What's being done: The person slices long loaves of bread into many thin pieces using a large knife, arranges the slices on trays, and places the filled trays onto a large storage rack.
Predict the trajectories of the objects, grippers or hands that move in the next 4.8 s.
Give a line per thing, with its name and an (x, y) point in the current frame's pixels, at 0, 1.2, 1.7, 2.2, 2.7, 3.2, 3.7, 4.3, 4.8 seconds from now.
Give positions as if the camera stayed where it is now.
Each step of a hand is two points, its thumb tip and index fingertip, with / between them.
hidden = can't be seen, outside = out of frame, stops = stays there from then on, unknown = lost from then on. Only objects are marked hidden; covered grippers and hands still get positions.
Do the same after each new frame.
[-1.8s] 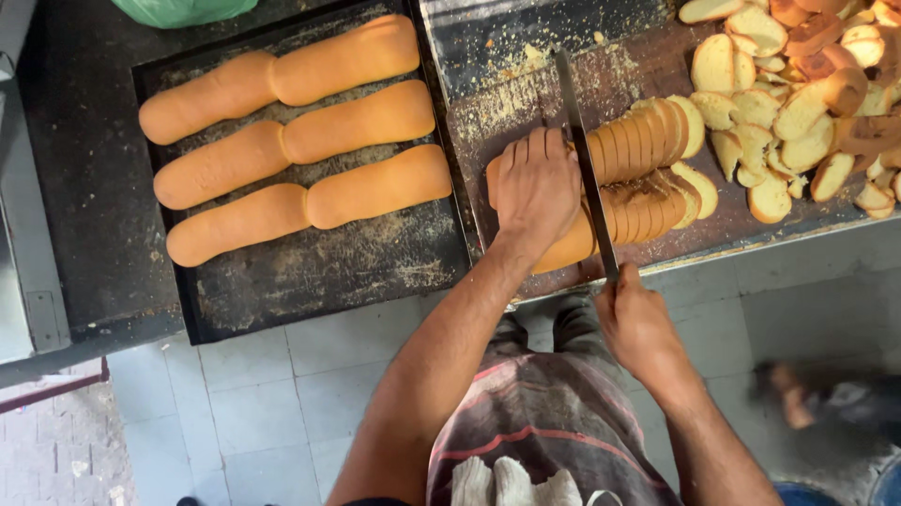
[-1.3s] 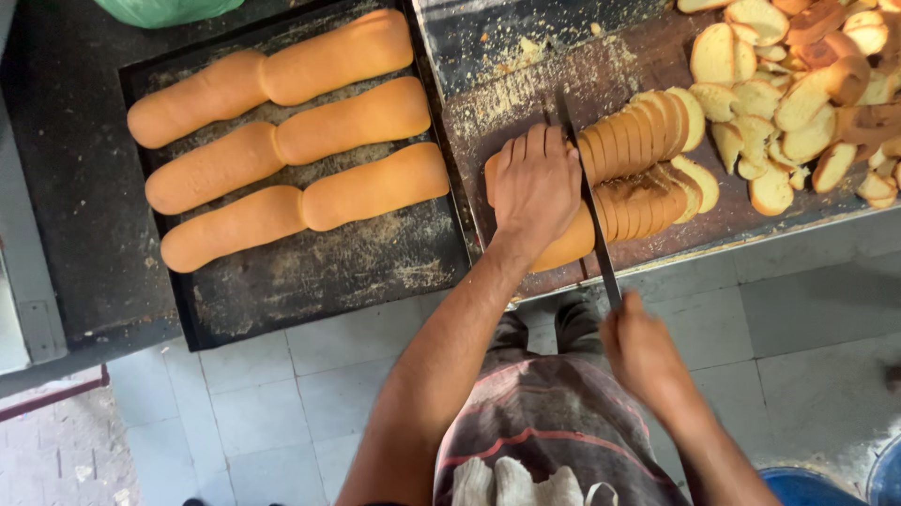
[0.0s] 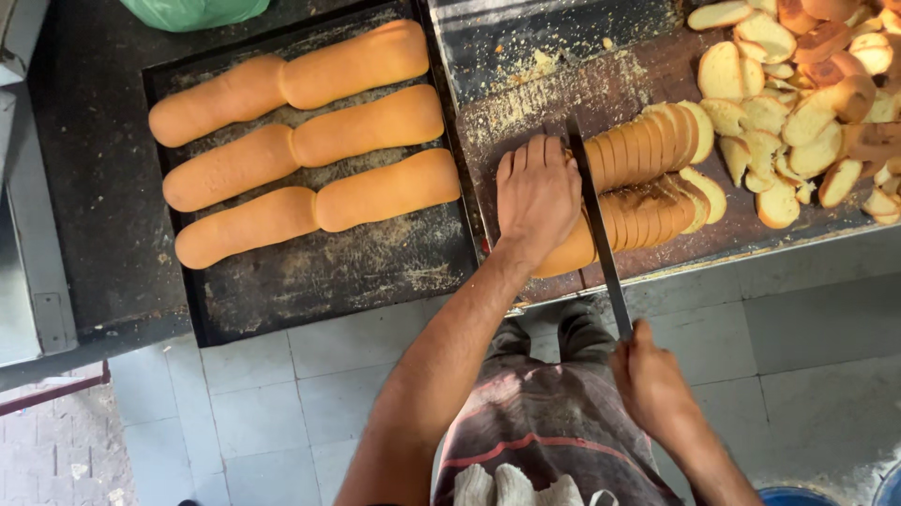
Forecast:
long knife: (605, 256) (585, 202) (599, 256) (599, 262) (586, 260) (584, 193) (578, 195) (596, 273) (584, 192)
left hand: (573, 162)/(557, 141) (566, 160)/(549, 144) (565, 156)/(543, 135) (560, 153)/(543, 134) (559, 151)/(542, 137) (560, 152)/(542, 133) (559, 154)/(542, 138) (559, 151)/(539, 134) (550, 150)/(537, 137)
right hand: (615, 337)/(631, 326) (599, 289)/(614, 281) (617, 342)/(633, 335) (611, 341)/(628, 330) (599, 338)/(612, 326) (603, 294)/(619, 289) (598, 296)/(614, 282) (616, 355)/(631, 342) (609, 296)/(626, 289)

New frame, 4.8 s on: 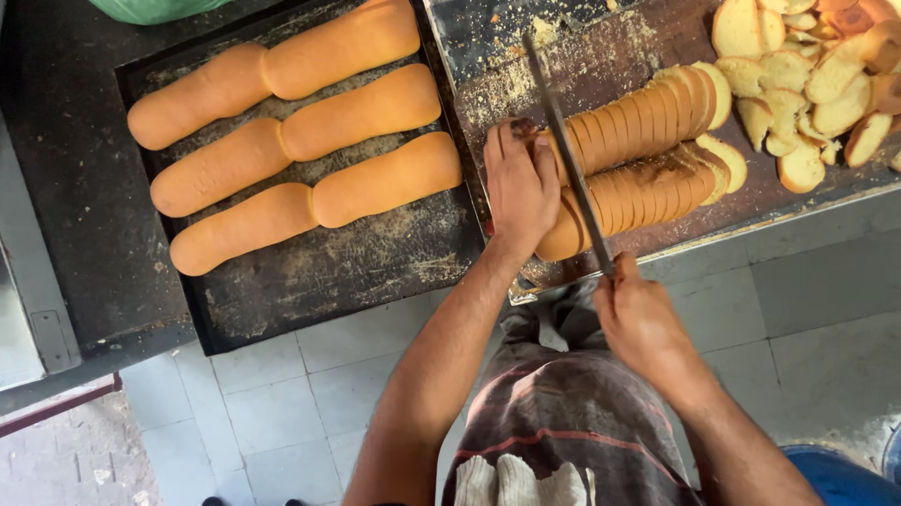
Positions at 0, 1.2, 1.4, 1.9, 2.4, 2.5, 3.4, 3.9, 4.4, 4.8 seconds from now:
long knife: (577, 183) (588, 249) (587, 255) (583, 259) (578, 195) (591, 240) (592, 252) (594, 276) (577, 196) (596, 265)
left hand: (542, 140)/(528, 127) (549, 150)/(534, 137) (547, 151)/(536, 141) (550, 151)/(543, 146) (547, 157)/(538, 149) (547, 157)/(536, 145) (543, 158)/(537, 148) (543, 162)/(533, 144) (539, 166)/(533, 151) (544, 172)/(538, 158)
right hand: (604, 288)/(620, 281) (602, 330)/(619, 315) (596, 323)/(613, 316) (592, 318)/(610, 306) (601, 302)/(617, 296) (609, 336)/(627, 329) (615, 348)/(633, 338) (606, 361)/(622, 351) (608, 308)/(624, 301) (608, 360)/(627, 350)

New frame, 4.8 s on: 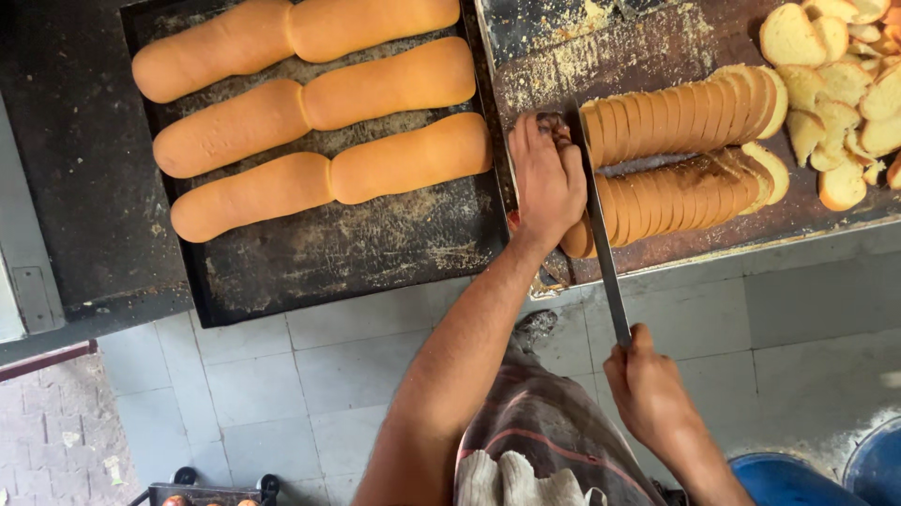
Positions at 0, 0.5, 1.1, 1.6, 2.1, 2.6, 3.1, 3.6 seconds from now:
long knife: (602, 246) (592, 247) (577, 212) (635, 214) (595, 222) (563, 232) (560, 225) (548, 224)
rounded bread end piece: hidden (578, 151) (575, 134) (557, 162) (555, 236) stops
left hand: (563, 146)/(558, 131) (562, 144)/(545, 120) (558, 146)/(554, 130) (565, 187)/(549, 133) (564, 262)/(539, 209) (553, 246)/(545, 213) (557, 242)/(542, 232) (556, 245)/(542, 232)
right hand: (606, 339)/(625, 331) (600, 341)/(617, 329) (583, 301)/(600, 294) (632, 335)/(648, 335) (610, 340)/(628, 343) (591, 329)/(607, 325) (583, 322)/(596, 319) (572, 321)/(586, 319)

